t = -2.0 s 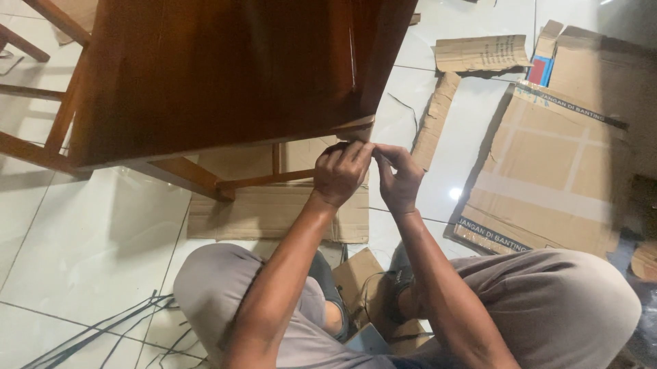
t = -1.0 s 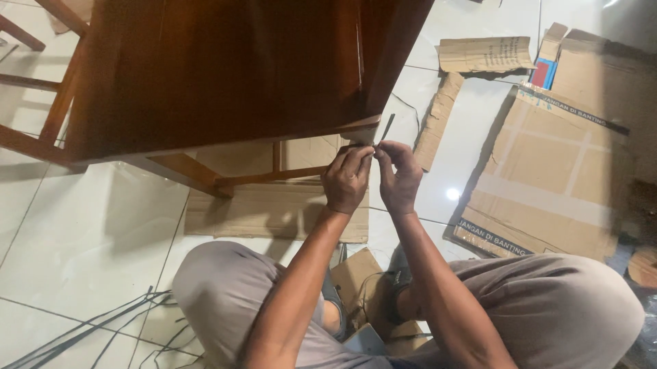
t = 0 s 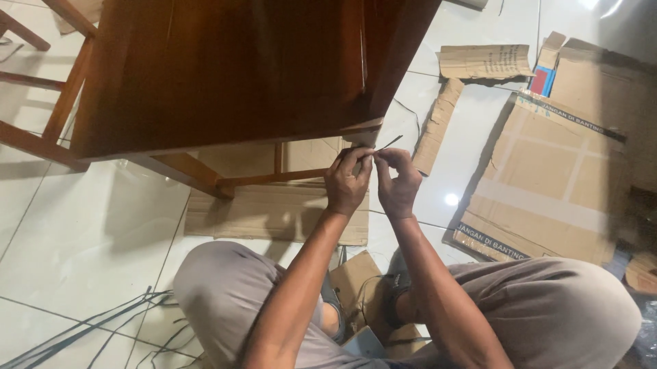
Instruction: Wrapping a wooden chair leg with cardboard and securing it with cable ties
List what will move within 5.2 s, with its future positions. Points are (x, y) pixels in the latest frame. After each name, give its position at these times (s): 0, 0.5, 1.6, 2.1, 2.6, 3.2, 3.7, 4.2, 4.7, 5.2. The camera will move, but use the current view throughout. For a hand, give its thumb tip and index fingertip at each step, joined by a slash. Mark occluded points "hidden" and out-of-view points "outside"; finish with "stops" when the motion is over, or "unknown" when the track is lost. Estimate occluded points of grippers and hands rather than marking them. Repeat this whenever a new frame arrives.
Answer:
left hand: (371, 154)/(373, 151) (372, 154)/(376, 153) (370, 153)/(369, 152) (370, 154)/(370, 152) (364, 149)/(364, 149) (360, 148)/(361, 147) (369, 149)/(366, 149) (365, 147)/(363, 147) (371, 150)/(357, 148) (373, 155)/(351, 148)
right hand: (376, 154)/(379, 151) (373, 155)/(372, 147) (374, 154)/(371, 150) (374, 154)/(370, 149) (378, 152)/(379, 146) (391, 144)/(391, 149) (389, 146)/(390, 150) (392, 141)/(393, 148) (373, 158)/(372, 163) (366, 166)/(366, 171)

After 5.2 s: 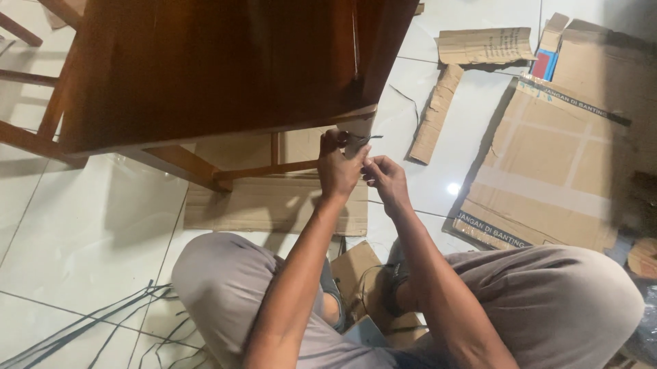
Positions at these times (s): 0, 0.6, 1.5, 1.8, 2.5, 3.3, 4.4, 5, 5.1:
black cable tie: hidden hidden (354, 223) (369, 195) (378, 172) (355, 173) (350, 185) stops
left hand: (371, 148)/(349, 141) (343, 194)/(338, 188) (349, 207)/(349, 203) (372, 194)/(368, 199) (331, 181)/(334, 183) (348, 167)/(346, 166) (341, 169)/(341, 171) stops
right hand: (364, 159)/(364, 164) (364, 207)/(366, 210) (361, 229)/(359, 229) (374, 190)/(374, 182) (430, 161)/(442, 153) (357, 182)/(358, 179) (361, 198)/(363, 195) (356, 206)/(355, 204) (358, 202)/(358, 204)

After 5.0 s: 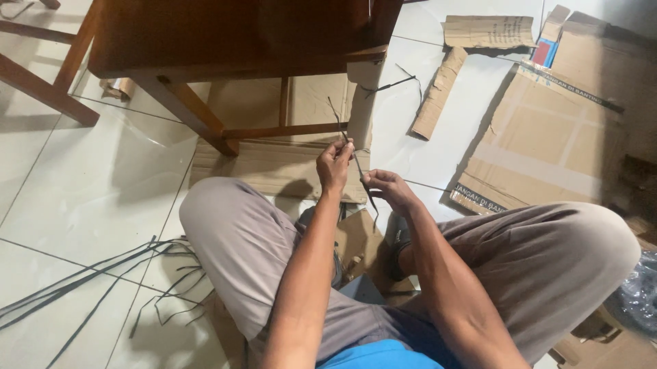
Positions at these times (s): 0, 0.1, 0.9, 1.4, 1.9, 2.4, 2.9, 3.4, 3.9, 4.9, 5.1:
black cable tie: (357, 164) (358, 161) (373, 150) (426, 157) (381, 128) (370, 122) (358, 132) (362, 132) (357, 142) (355, 139) (352, 137)
left hand: (351, 146)/(351, 142) (351, 145)/(351, 143) (347, 137)/(348, 141) (328, 124)/(331, 129) (355, 129)/(358, 122) (356, 128)/(357, 112) (349, 126)/(347, 127) (362, 133)/(362, 139) (354, 142)/(354, 147) (341, 127)/(340, 129) (341, 132)/(341, 134)
right hand: (363, 179)/(362, 178) (365, 175)/(365, 178) (382, 154)/(384, 159) (429, 153)/(426, 154) (377, 116)/(372, 120) (375, 119)/(374, 127) (375, 122)/(372, 120) (365, 141)/(362, 143) (357, 149)/(357, 151) (352, 143)/(350, 141) (352, 141)/(353, 142)

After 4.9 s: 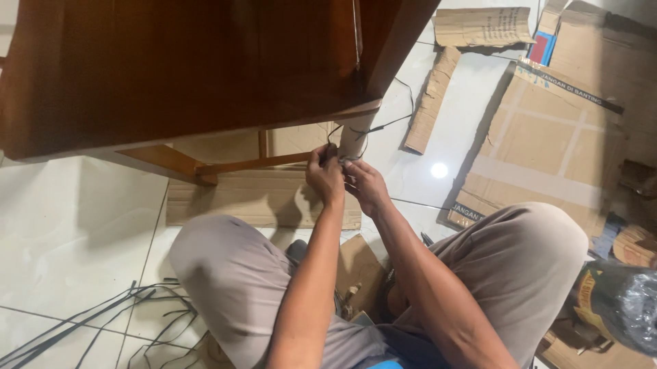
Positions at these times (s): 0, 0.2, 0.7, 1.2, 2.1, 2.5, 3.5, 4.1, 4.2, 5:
black cable tie: (347, 159) (344, 157) (348, 154) (343, 150) (355, 149) (356, 149) (355, 149) (352, 148) (353, 147) (359, 151)
left hand: (331, 146)/(330, 147) (332, 152)/(331, 155) (342, 153)/(339, 153) (327, 142)/(322, 142) (344, 122)/(339, 123) (341, 120)/(331, 123) (342, 142)/(339, 136) (342, 154)/(345, 156) (343, 152)/(345, 152) (355, 152)/(355, 153)
right hand: (344, 164)/(342, 160) (344, 161)/(345, 162) (341, 162)/(341, 158) (354, 158)/(355, 154) (357, 103)/(358, 110) (358, 107)/(360, 109) (380, 119)/(379, 114) (385, 137)/(383, 137) (377, 144)/(372, 140) (371, 154)/(365, 151)

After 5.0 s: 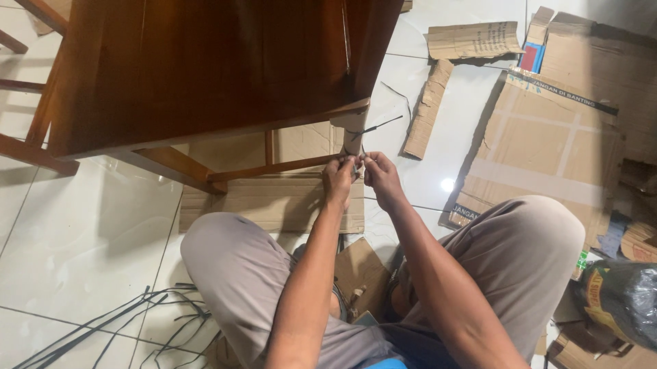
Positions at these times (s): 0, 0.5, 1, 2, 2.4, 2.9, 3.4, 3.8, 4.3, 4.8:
left hand: (351, 158)/(352, 159) (326, 154)/(330, 156) (314, 138)/(314, 145) (357, 157)/(355, 162) (362, 157)/(362, 159) (364, 158)/(363, 158) (360, 167)/(357, 163) (353, 159)/(350, 164) (357, 157)/(354, 161) (353, 156)/(356, 159)
right hand: (366, 158)/(361, 156) (384, 149)/(379, 148) (387, 132)/(379, 131) (366, 160)/(362, 158) (357, 166)/(358, 170) (365, 162)/(368, 161) (362, 166)/(359, 160) (365, 166)/(357, 157) (362, 166)/(357, 160) (361, 161)/(361, 159)

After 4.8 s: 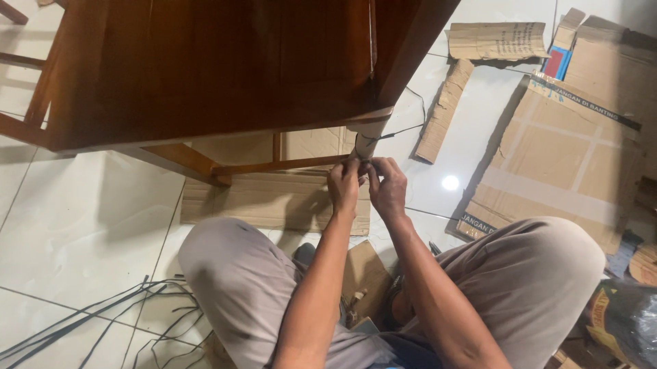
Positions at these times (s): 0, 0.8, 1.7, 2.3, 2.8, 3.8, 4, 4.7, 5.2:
right hand: (367, 165)/(366, 164) (368, 166)/(368, 161) (366, 168)/(366, 165) (372, 168)/(372, 164) (378, 157)/(376, 156) (376, 163)/(375, 165) (377, 160)/(377, 161) (372, 157)/(372, 153) (377, 156)/(376, 155)

